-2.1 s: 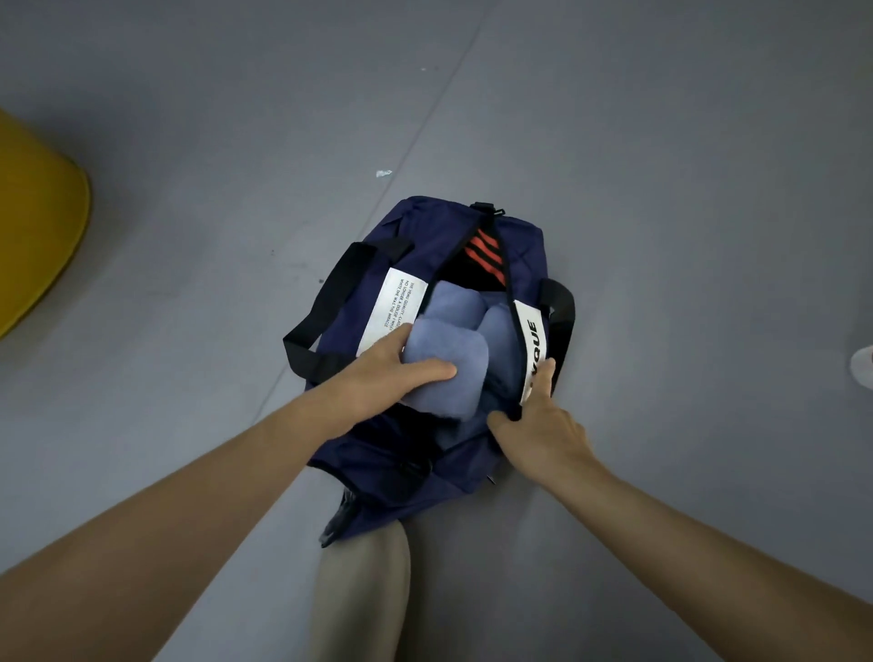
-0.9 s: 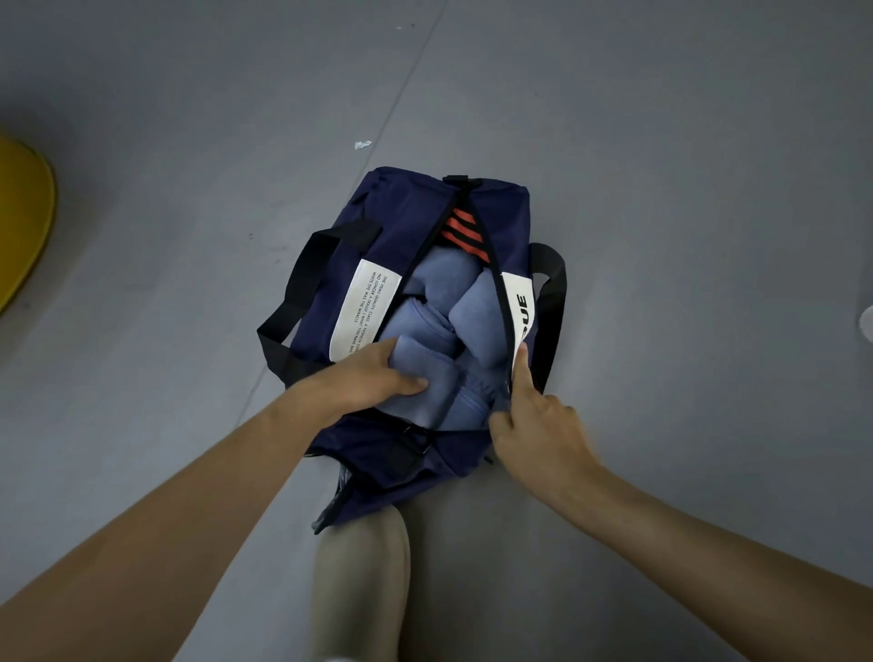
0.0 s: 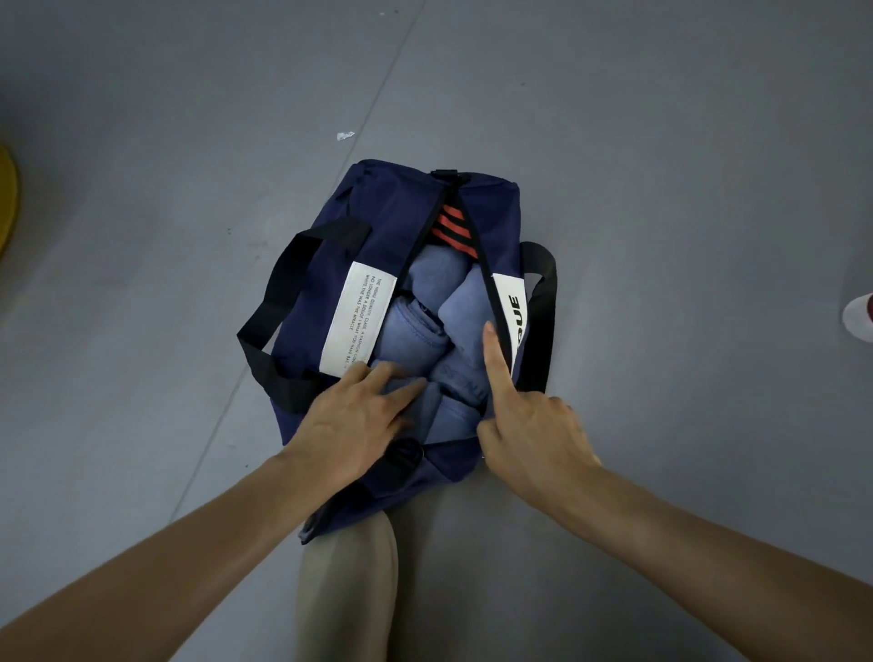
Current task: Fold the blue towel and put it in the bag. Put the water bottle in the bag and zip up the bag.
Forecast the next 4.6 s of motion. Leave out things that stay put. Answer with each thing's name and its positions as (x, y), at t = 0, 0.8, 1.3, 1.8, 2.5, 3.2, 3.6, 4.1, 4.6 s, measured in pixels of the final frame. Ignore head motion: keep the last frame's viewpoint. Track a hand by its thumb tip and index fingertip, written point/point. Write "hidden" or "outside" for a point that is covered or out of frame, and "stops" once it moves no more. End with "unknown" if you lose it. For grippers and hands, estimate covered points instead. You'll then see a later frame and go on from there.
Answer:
navy duffel bag: (404, 328) (432, 330) (626, 332) (606, 351) (612, 339) stops
folded blue towel: (413, 407) (658, 412) stops
clear water bottle with red cap: (861, 317) (861, 317) (861, 317) (861, 317) (869, 293) outside outside outside (760, 492)
left hand: (408, 417)/(419, 380) (380, 319)/(398, 280) (607, 283)/(635, 234) (699, 310)/(750, 239) outside unknown
right hand: (490, 408)/(506, 315) (575, 376)/(583, 278) (845, 372)/(860, 255) (842, 358)/(857, 286) outside outside unknown

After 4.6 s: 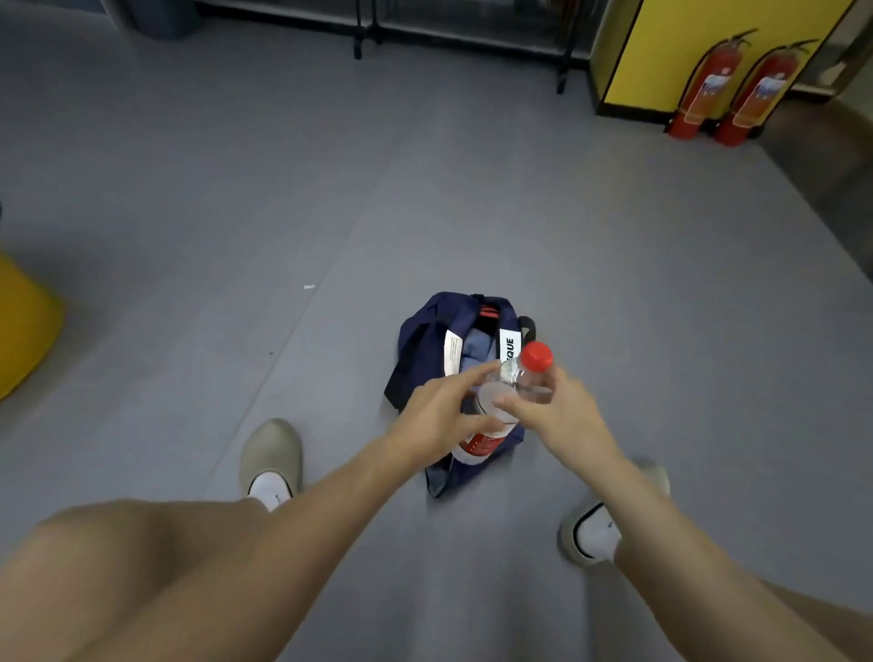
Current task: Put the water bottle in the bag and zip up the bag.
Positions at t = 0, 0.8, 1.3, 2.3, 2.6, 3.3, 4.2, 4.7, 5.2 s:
navy duffel bag: (457, 375) (464, 369) (469, 366) (483, 345) (482, 346) (482, 346) (473, 357) (476, 353) (473, 368)
clear water bottle with red cap: (499, 407) (455, 437) (500, 439) (490, 364) (494, 369) (503, 355) (501, 361) stops
left hand: (506, 425)/(503, 362) (458, 415)/(459, 409) (464, 386)/(461, 381) (483, 362)/(483, 360) (481, 364)/(478, 362) (484, 355)/(484, 362) (478, 429)/(467, 418) (468, 382)/(472, 363) (465, 407)/(468, 401)
right hand: (494, 394)/(511, 372) (445, 474)/(455, 443) (493, 472)/(499, 452) (475, 396)/(479, 387) (471, 400)/(482, 392) (474, 399)/(480, 402) (472, 444)/(489, 414) (510, 385)/(521, 363) (505, 430)/(504, 413)

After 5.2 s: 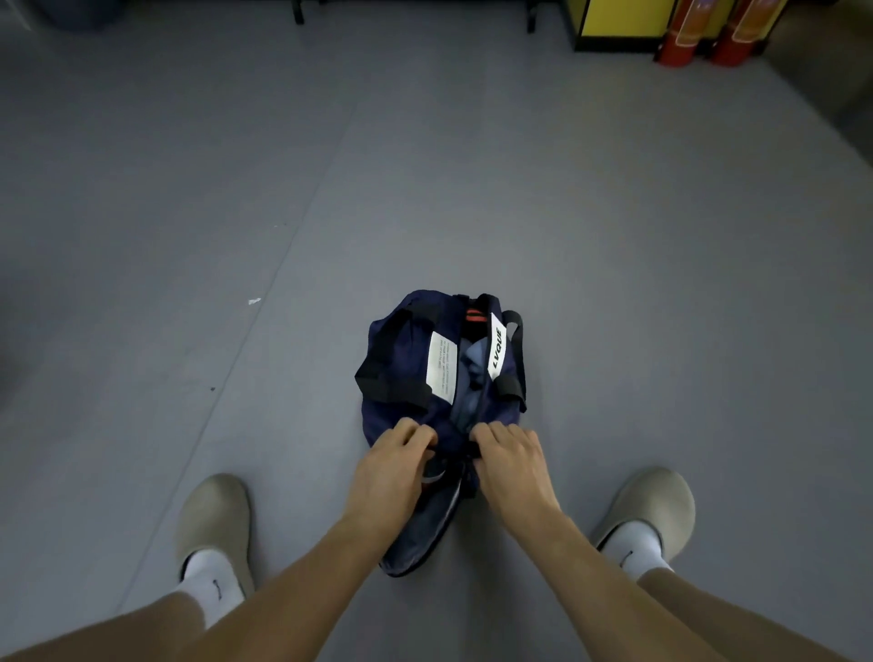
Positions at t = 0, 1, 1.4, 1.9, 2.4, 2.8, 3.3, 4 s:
navy duffel bag: (443, 385) (460, 458) (459, 442) (451, 448) (451, 447) (452, 446) (448, 441) (445, 469)
left hand: (425, 455)/(427, 448) (469, 334)/(478, 308) (474, 342)/(484, 332) (449, 356)/(467, 331) (439, 349)/(466, 326) (462, 343)/(475, 340) (448, 333)/(460, 326) (471, 389)/(484, 391)
right hand: (481, 476)/(476, 457) (513, 336)/(496, 310) (500, 358)/(495, 337) (477, 350)/(474, 337) (483, 352)/(484, 355) (486, 352)/(483, 354) (487, 382)/(483, 385) (493, 406)/(486, 407)

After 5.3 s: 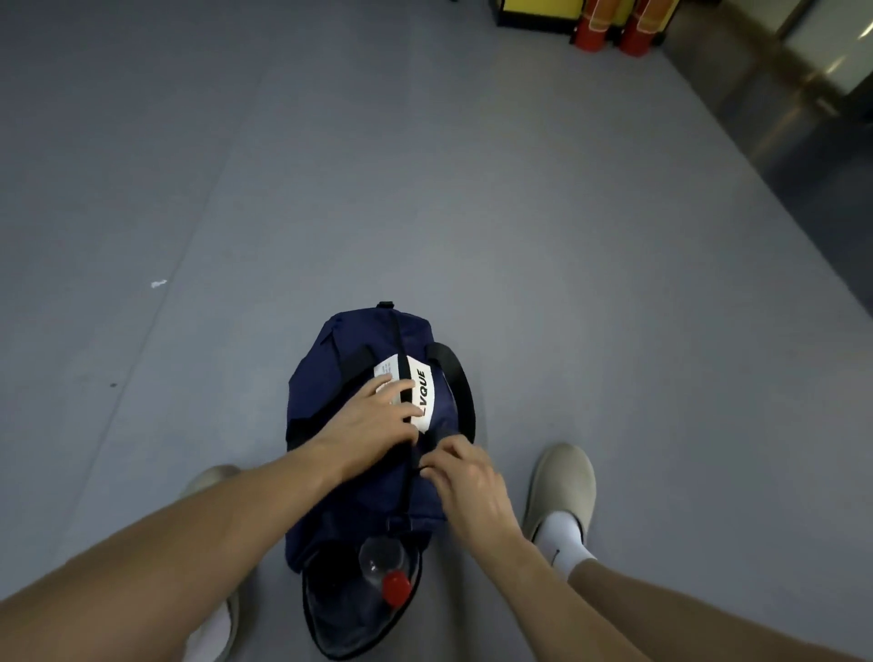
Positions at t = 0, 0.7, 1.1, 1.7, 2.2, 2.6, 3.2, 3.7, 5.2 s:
navy duffel bag: (375, 444) (391, 449) (385, 438) (389, 429) (385, 419) (376, 430) (386, 430) (386, 423) (394, 423)
clear water bottle with red cap: (385, 566) (385, 566) (385, 561) (381, 535) (363, 513) hidden hidden hidden hidden
left hand: (394, 437)/(409, 441) (372, 634)/(368, 630) outside/(366, 659) (392, 496)/(400, 492) (365, 467)/(379, 467) (358, 518)/(366, 521) (381, 558)/(375, 547) (357, 605)/(396, 542) (384, 523)/(424, 456)
right hand: (427, 467)/(420, 468) (461, 571)/(464, 529) (396, 573)/(402, 560) (376, 551)/(390, 522) (396, 515)/(394, 509) (370, 530)/(374, 544) (383, 576)/(384, 588) (423, 572)/(411, 562) (431, 503)/(427, 516)

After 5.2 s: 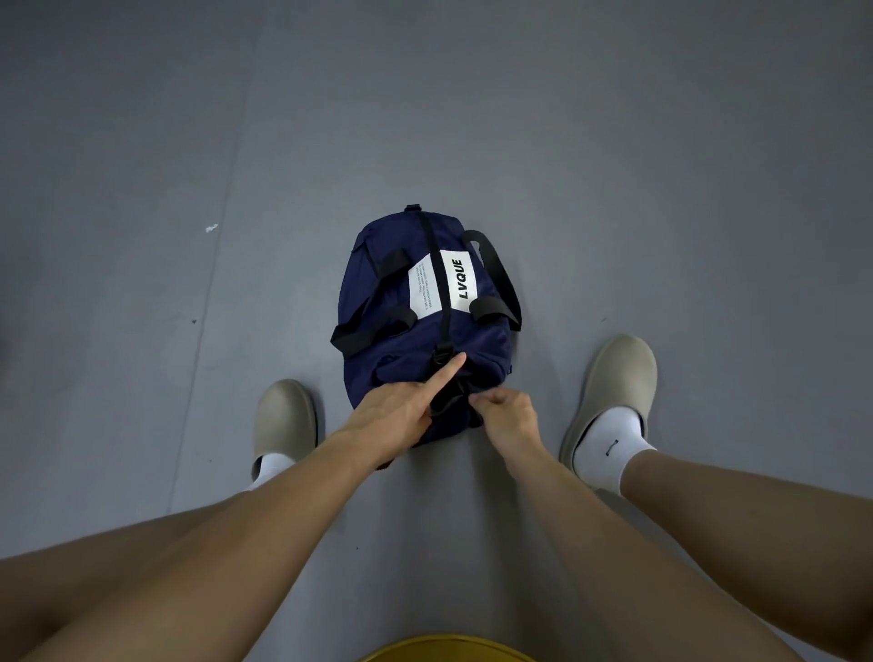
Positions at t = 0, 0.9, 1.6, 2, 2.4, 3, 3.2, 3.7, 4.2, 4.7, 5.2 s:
navy duffel bag: (426, 321) (444, 315) (443, 317) (438, 318) (426, 320) (421, 325) (419, 320) (421, 315) (398, 330) (392, 343) (394, 343)
left hand: (426, 411)/(455, 347) (481, 385)/(482, 382) (456, 402)/(458, 400) (440, 410)/(446, 405) (389, 418)/(398, 420) (371, 453)/(381, 457) (373, 426)/(368, 423) (478, 361)/(470, 334) (345, 427)/(348, 409) (401, 430)/(385, 423) (348, 495)/(341, 433)
right hand: (471, 394)/(468, 406) (498, 411)/(488, 392) (503, 414)/(505, 406) (467, 427)/(473, 401) (467, 426)/(474, 413) (464, 429)/(471, 417) (469, 414)/(475, 392) (519, 350)/(526, 339) (489, 326)/(476, 308) (429, 239)/(423, 214) (462, 231)/(470, 236)

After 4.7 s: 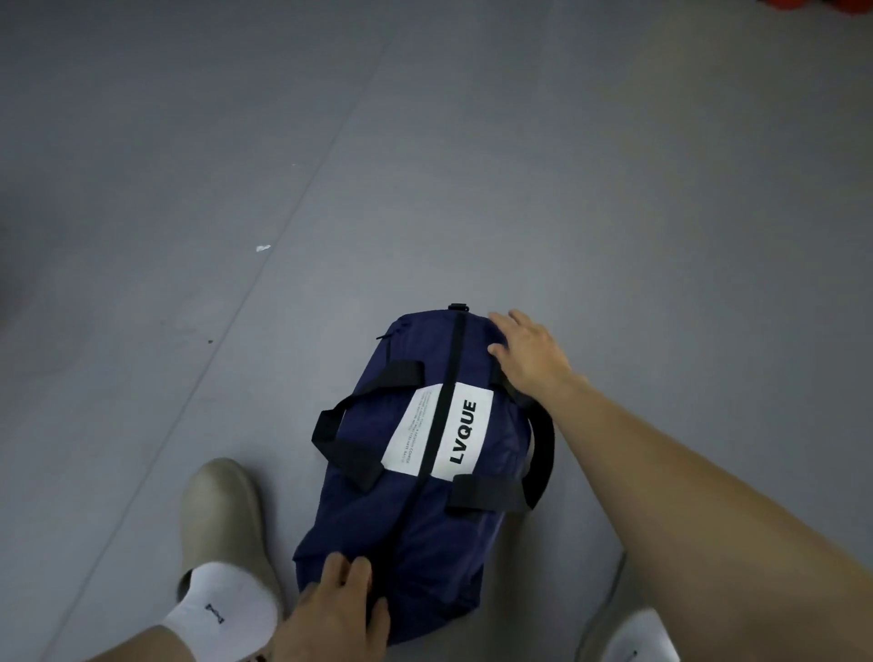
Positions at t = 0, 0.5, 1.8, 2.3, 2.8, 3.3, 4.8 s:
navy duffel bag: (420, 464) (423, 461) (452, 475) (460, 471) (456, 472) stops
left hand: (402, 592)/(385, 570) (309, 645)/(327, 557) (354, 515)/(357, 474) (351, 493)/(358, 476) (336, 506)/(365, 494) (329, 495)/(357, 476) (364, 520)/(343, 458)
right hand: (494, 345)/(494, 313) (534, 347)/(541, 355) (377, 583)/(385, 532) (361, 545)/(385, 523) (379, 532)/(379, 532) (463, 529)/(457, 545) (538, 415)/(526, 396)

